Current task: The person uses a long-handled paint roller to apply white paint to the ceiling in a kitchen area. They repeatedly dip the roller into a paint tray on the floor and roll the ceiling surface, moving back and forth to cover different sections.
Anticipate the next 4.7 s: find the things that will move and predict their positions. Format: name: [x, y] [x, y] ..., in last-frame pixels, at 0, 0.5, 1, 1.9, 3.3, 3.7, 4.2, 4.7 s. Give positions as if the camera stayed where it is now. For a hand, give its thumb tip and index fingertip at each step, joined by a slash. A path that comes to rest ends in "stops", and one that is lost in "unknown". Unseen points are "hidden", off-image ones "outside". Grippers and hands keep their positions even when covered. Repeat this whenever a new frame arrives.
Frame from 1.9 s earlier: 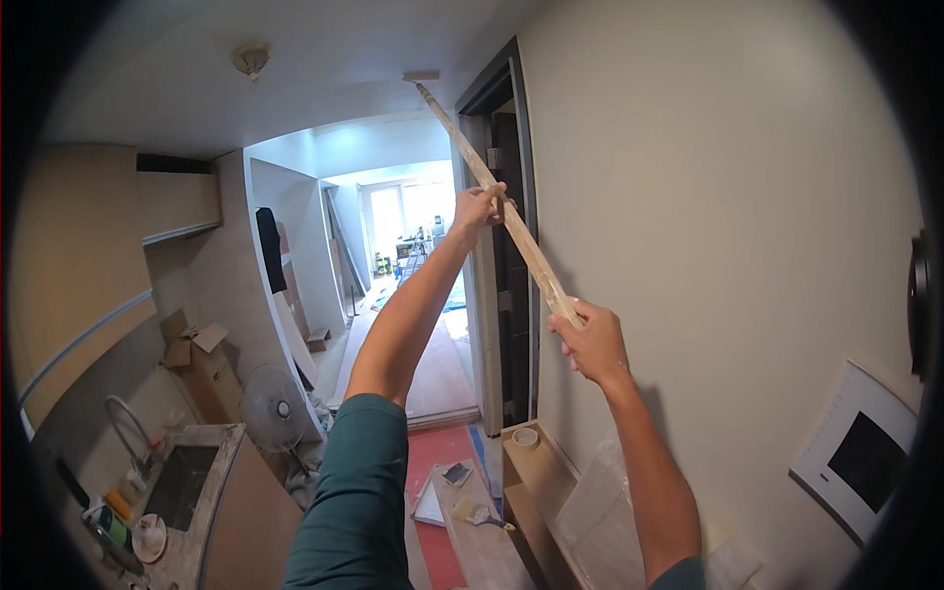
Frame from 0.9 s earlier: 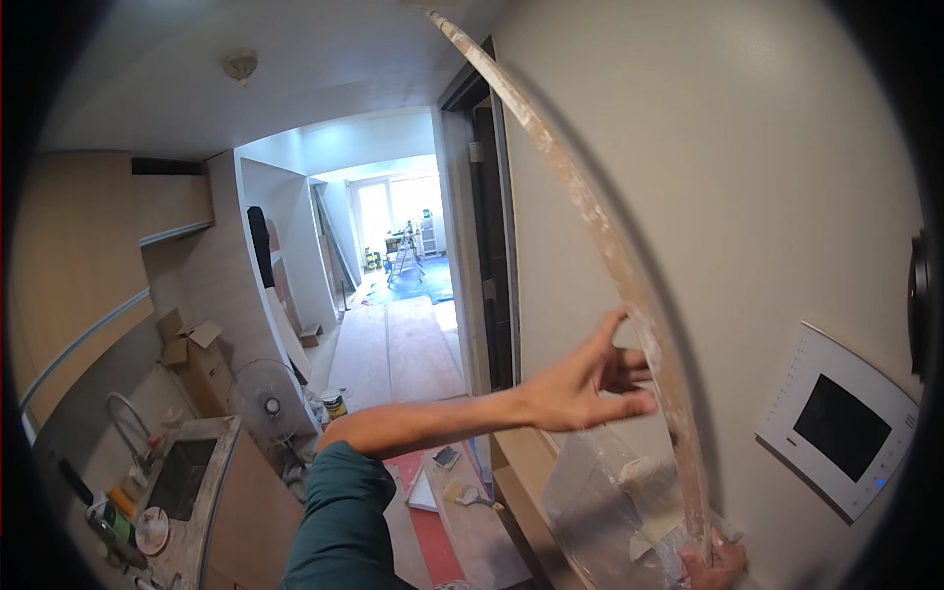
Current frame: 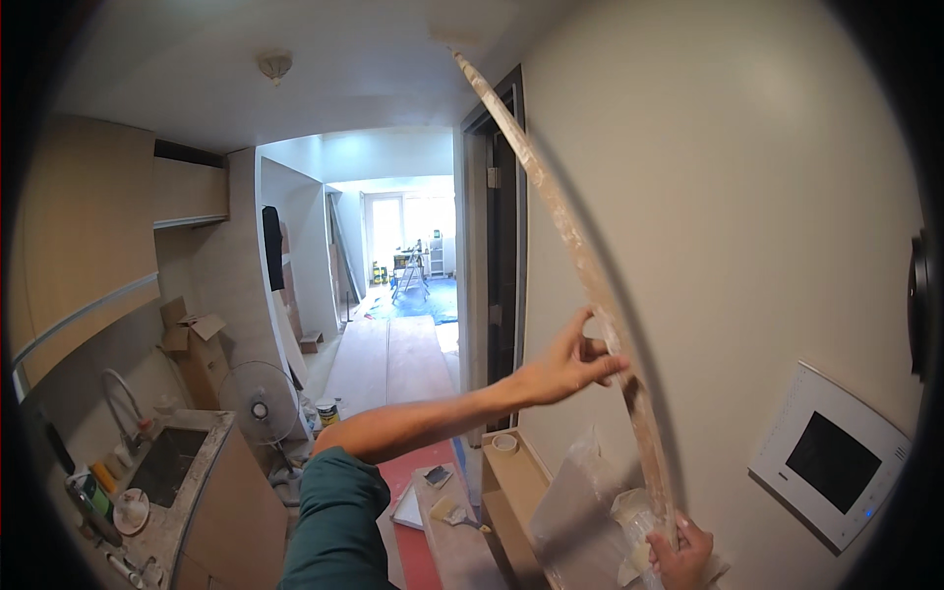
paint roller on long wooden pole: [572, 236] [488, 200] [457, 185] [638, 239] [601, 229] [552, 202] [553, 197] [663, 242]
left hand: [619, 360]/[596, 313] [519, 229]/[513, 233] [478, 190]/[476, 201] [693, 406]/[665, 375] [617, 252]/[599, 249] [561, 208]/[553, 214] [564, 199]/[557, 203] [705, 305]/[675, 285]
right hand: [649, 540]/[661, 527] [575, 388]/[578, 378] [529, 319]/[529, 311] outside/[720, 577] [674, 446]/[685, 428] [625, 340]/[632, 335] [631, 329]/[634, 327] [733, 541]/[745, 522]

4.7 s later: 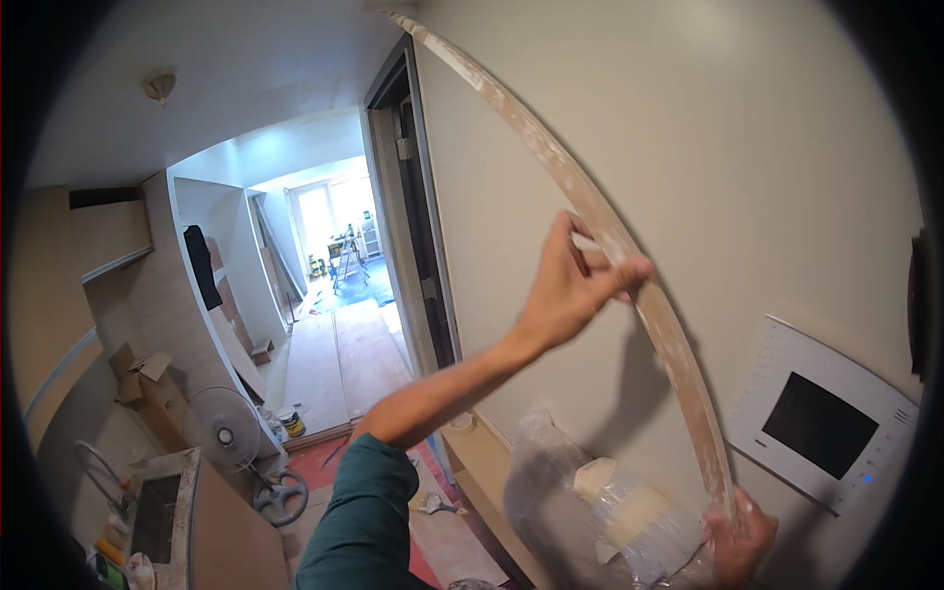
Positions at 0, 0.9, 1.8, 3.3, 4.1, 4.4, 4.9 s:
paint roller on long wooden pole: [580, 189] [532, 167] [556, 169] [420, 147] [403, 146] [398, 145] [565, 135]
left hand: [640, 261]/[600, 239] [588, 208]/[565, 195] [615, 215]/[590, 218] [452, 134]/[458, 147] [435, 131]/[440, 143] [433, 129]/[439, 144] [647, 194]/[625, 185]
right hand: [716, 512]/[726, 490] [699, 467]/[712, 441] [711, 496]/[726, 473] [548, 303]/[559, 281] [515, 279]/[529, 256] [510, 276]/[526, 254] [766, 507]/[787, 474]

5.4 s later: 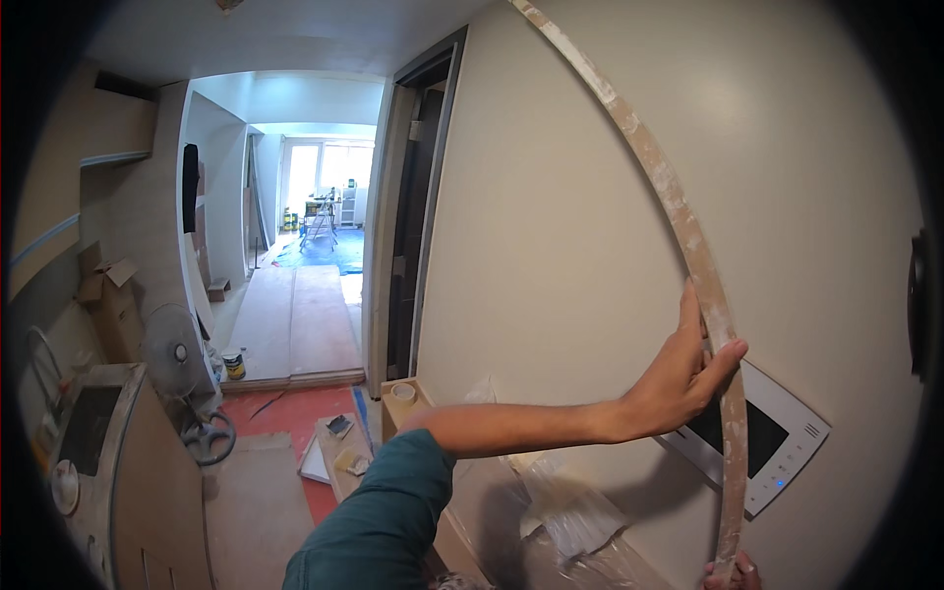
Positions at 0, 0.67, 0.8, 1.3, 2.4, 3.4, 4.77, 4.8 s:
paint roller on long wooden pole: [668, 192] [607, 181] [557, 163] [439, 121] [537, 173] [462, 359] [284, 417] [286, 410]
left hand: [739, 343]/[708, 278] [661, 246]/[639, 236] [605, 196]/[588, 198] [470, 126]/[471, 136] [575, 240]/[570, 211] outside outside [210, 589]/outside
right hand: [706, 579]/[714, 576] [687, 517]/[708, 489] [663, 457]/[681, 427] [514, 263]/[527, 248] [627, 526]/[655, 497] outside [267, 489]/[276, 511] [266, 479]/[275, 502]

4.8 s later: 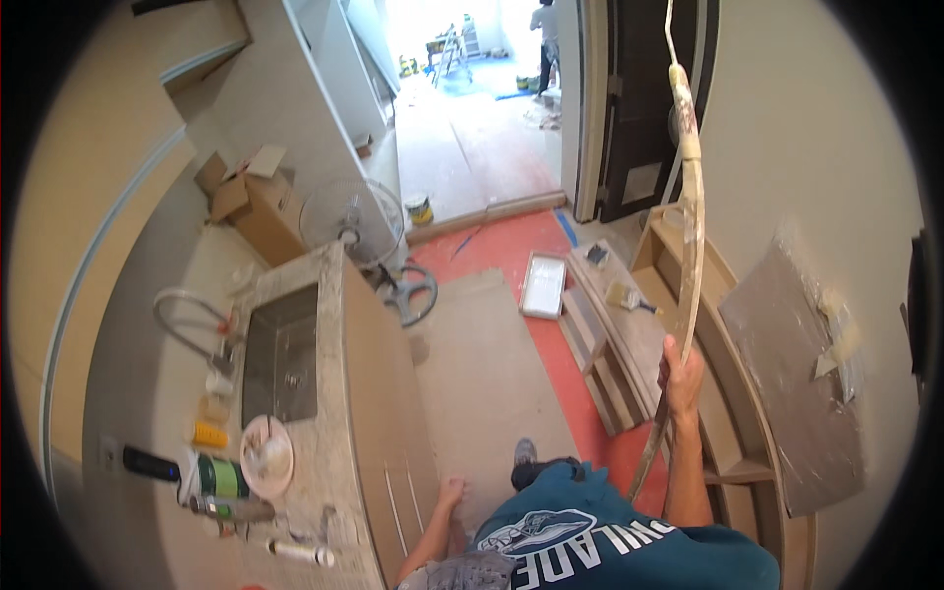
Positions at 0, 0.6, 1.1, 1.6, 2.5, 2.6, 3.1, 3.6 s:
paint roller on long wooden pole: [693, 258] [744, 255] [694, 300] [668, 375] [353, 310] [350, 303] [353, 345] [351, 402]
left hand: [461, 477]/[464, 479] [450, 397]/[447, 400] [468, 274]/[469, 273] [504, 272]/[505, 269] [552, 269]/[558, 270] [545, 263]/[551, 264] [516, 263]/[524, 262] [515, 279]/[512, 280]
right hand: [671, 343]/[671, 367] [688, 286]/[683, 312] [652, 294]/[653, 296] [637, 331]/[622, 336] [440, 296]/[439, 289] [432, 293]/[432, 287] [418, 336]/[416, 327] [411, 386]/[414, 380]

